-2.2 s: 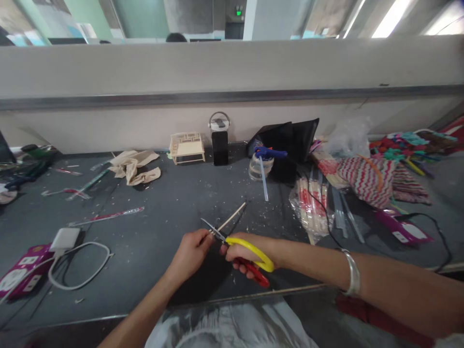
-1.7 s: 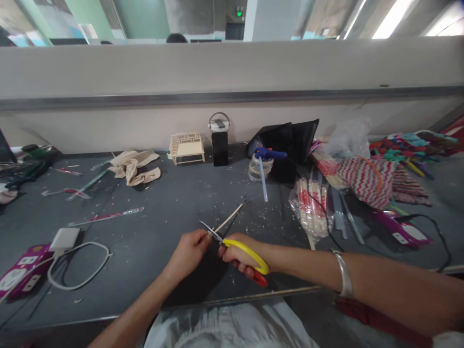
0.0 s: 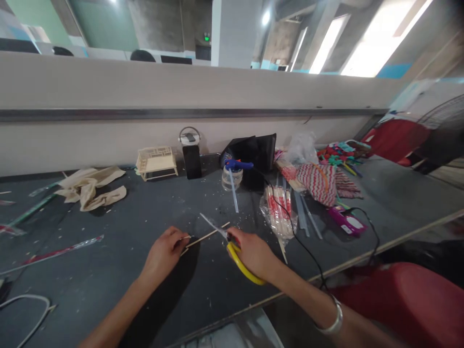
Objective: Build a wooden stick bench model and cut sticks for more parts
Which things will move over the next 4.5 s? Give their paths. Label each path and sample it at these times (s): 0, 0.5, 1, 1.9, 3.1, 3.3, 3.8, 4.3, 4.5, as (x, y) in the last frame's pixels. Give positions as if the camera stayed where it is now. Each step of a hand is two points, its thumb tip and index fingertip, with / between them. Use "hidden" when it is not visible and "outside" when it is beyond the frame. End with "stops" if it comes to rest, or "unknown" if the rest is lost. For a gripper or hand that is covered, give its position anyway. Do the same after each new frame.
scissors with yellow and red handles: (235, 247) (250, 233) (254, 231) (254, 231) (249, 232) (251, 243) (231, 277) (226, 279) (225, 281)
long wooden stick: (207, 236) (207, 236) (203, 241) (195, 251) (205, 230) (205, 218) (212, 221) (213, 229) (212, 231)
short wooden stick piece: hidden (172, 234) (169, 243) (183, 260) (188, 252) (189, 241) (192, 245) (193, 251) (193, 253)
left hand: (188, 238)/(190, 240) (176, 232)/(178, 237) (173, 244)/(176, 245) (188, 262)/(187, 268) (194, 252)/(191, 267) (196, 241)/(194, 257) (197, 247)/(193, 265) (194, 256)/(193, 270) (195, 258)/(194, 273)
right hand: (232, 247)/(227, 239) (250, 232)/(249, 218) (214, 233)/(209, 232) (207, 240)/(201, 243) (253, 240)/(252, 222) (251, 256)/(244, 233) (219, 279)/(218, 272) (211, 276)/(210, 278) (204, 282)/(207, 279)

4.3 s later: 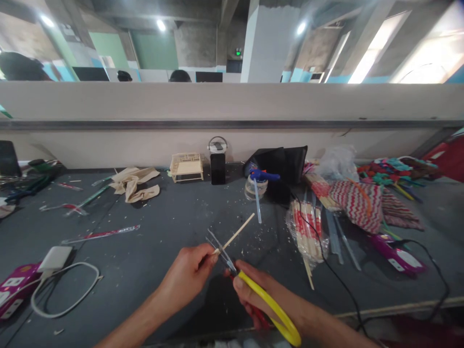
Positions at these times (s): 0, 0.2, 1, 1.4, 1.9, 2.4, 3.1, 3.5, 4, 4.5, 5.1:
scissors with yellow and red handles: (248, 284) (247, 286) (238, 285) (237, 285) (236, 284) (234, 287) (233, 284) (238, 287) (258, 255) (263, 257) (272, 260)
long wooden stick: (236, 234) (234, 236) (224, 252) (227, 250) (224, 247) (223, 249) (224, 248) (209, 211) (209, 210) (212, 207) (227, 239)
short wooden stick piece: (216, 251) (216, 254) (205, 253) (209, 266) hidden hidden hidden (198, 235) hidden hidden (216, 246)
left hand: (216, 256)/(214, 270) (217, 259)/(215, 273) (210, 258)/(206, 270) (212, 267)/(213, 276) (209, 263)/(205, 276) (208, 266)/(207, 276) (213, 263)/(206, 275) (203, 240)/(202, 250) (207, 217)/(205, 221) (213, 217)/(212, 222) (218, 249)/(219, 262)
right hand: (233, 278)/(230, 281) (225, 283)/(226, 282) (224, 291)/(224, 292) (228, 295)/(223, 294) (221, 289)/(224, 291) (222, 293)/(221, 293) (219, 293)/(224, 292) (222, 295)/(224, 294) (258, 257)/(254, 249) (262, 262)/(258, 245) (224, 239)/(227, 247)

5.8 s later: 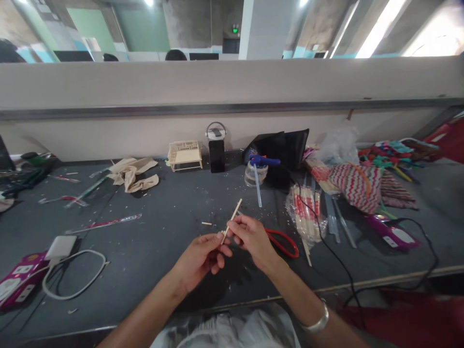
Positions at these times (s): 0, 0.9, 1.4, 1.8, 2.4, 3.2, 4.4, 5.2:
scissors with yellow and red handles: (273, 241) (262, 239) (264, 245) (262, 252) (254, 260) (247, 262) stops
long wooden stick: (231, 220) (219, 215) (217, 213) (214, 209) (229, 221) (233, 228) (231, 235) (230, 234)
short wooden stick piece: (223, 235) (209, 231) (205, 229) (202, 225) (214, 235) (219, 242) hidden hidden
left hand: (225, 234)/(229, 243) (214, 231)/(216, 241) (209, 231)/(210, 241) (204, 228)/(206, 238) (217, 239)/(214, 255) (220, 248)/(222, 259) (219, 246)/(215, 259) (216, 246)/(216, 256)
right hand: (227, 221)/(231, 228) (252, 237)/(250, 230) (272, 257)/(263, 236) (258, 267)/(252, 253) (238, 253)/(239, 256) (233, 271)/(233, 267) (235, 271)/(231, 271) (233, 272)/(230, 272)

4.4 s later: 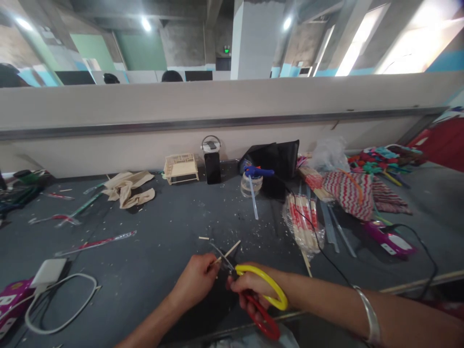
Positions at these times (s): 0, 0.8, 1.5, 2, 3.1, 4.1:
scissors with yellow and red handles: (244, 280) (244, 284) (249, 287) (248, 285) (251, 281) (275, 246)
long wooden stick: (229, 251) (228, 251) (233, 250) (235, 257) (256, 233) (256, 233)
short wooden stick piece: hidden hidden (217, 255) (218, 258) (204, 243) (201, 246)
left hand: (217, 264)/(214, 277) (214, 263)/(214, 275) (219, 260)/(215, 273) (221, 262)/(216, 276) (212, 246)/(213, 255) (206, 250)/(212, 255)
right hand: (235, 291)/(230, 291) (232, 291)/(229, 291) (235, 292)/(235, 293) (233, 289)/(233, 298) (238, 283)/(236, 285) (270, 247)/(270, 235)

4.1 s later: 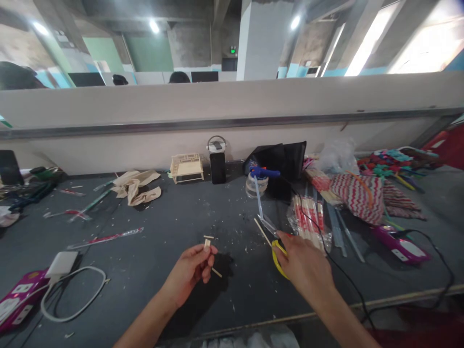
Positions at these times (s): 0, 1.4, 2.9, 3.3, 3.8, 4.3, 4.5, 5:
long wooden stick: (262, 232) (262, 232) (262, 232) (262, 232) (262, 232) (262, 227) (261, 228) (234, 239)
short wooden stick piece: (206, 245) (229, 247) (232, 249) (233, 251) (224, 248) (213, 240) (213, 240) (200, 233)
short wooden stick piece: (209, 245) (232, 247) (234, 249) (235, 252) (226, 248) (216, 240) (215, 240) (202, 233)
left hand: (211, 248)/(217, 253) (228, 248)/(233, 248) (233, 253)/(236, 256) (235, 251)/(239, 255) (229, 245)/(233, 253) (218, 239)/(221, 246) (216, 238)/(219, 244) (205, 232)/(206, 237)
right hand: (275, 248)/(275, 236) (234, 244)/(231, 247) (234, 256)/(228, 241) (234, 258)/(229, 243) (258, 243)/(256, 233) (266, 235)/(267, 237) (266, 234)/(268, 236) (247, 243)/(245, 246)

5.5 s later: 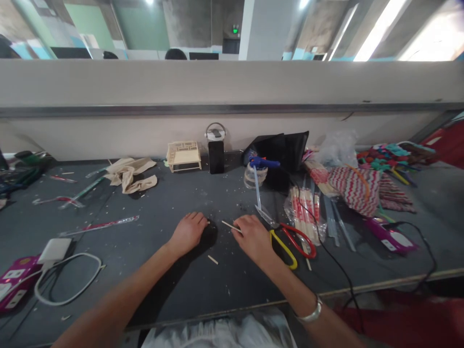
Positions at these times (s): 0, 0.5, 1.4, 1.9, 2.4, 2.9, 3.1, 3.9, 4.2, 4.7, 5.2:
long wooden stick: (233, 227) (230, 217) (228, 222) (226, 222) (232, 217) (222, 215) (214, 213) (201, 223) (199, 226) (198, 228) (197, 225)
short wooden stick piece: (200, 218) (203, 215) (208, 221) (190, 208) stops
short wooden stick piece: (213, 259) (213, 259) (213, 259) (213, 259) (213, 259) (217, 255) (203, 214) (206, 231) (206, 232) (204, 236) (203, 229)
short wooden stick piece: (207, 222) (205, 215) (209, 221) (199, 215) (192, 210) stops
short wooden stick piece: (202, 218) (204, 215) (209, 221) (198, 216) (189, 211) stops
left hand: (207, 225)/(208, 229) (206, 215)/(207, 216) (207, 219)/(213, 223) (189, 209)/(191, 211) (188, 214)/(191, 209) (215, 249)/(214, 254) (205, 219)/(204, 222) (205, 231)/(208, 233) (206, 233)/(207, 236) stops
right hand: (235, 229)/(234, 230) (203, 225)/(203, 207) (206, 227)/(205, 216) (232, 221)/(234, 220) (236, 217)/(234, 219) (223, 215)/(220, 216) (220, 212)/(218, 215) (211, 225)/(210, 229) (211, 226)/(211, 230) (210, 230)/(204, 232) (213, 225)/(206, 218)

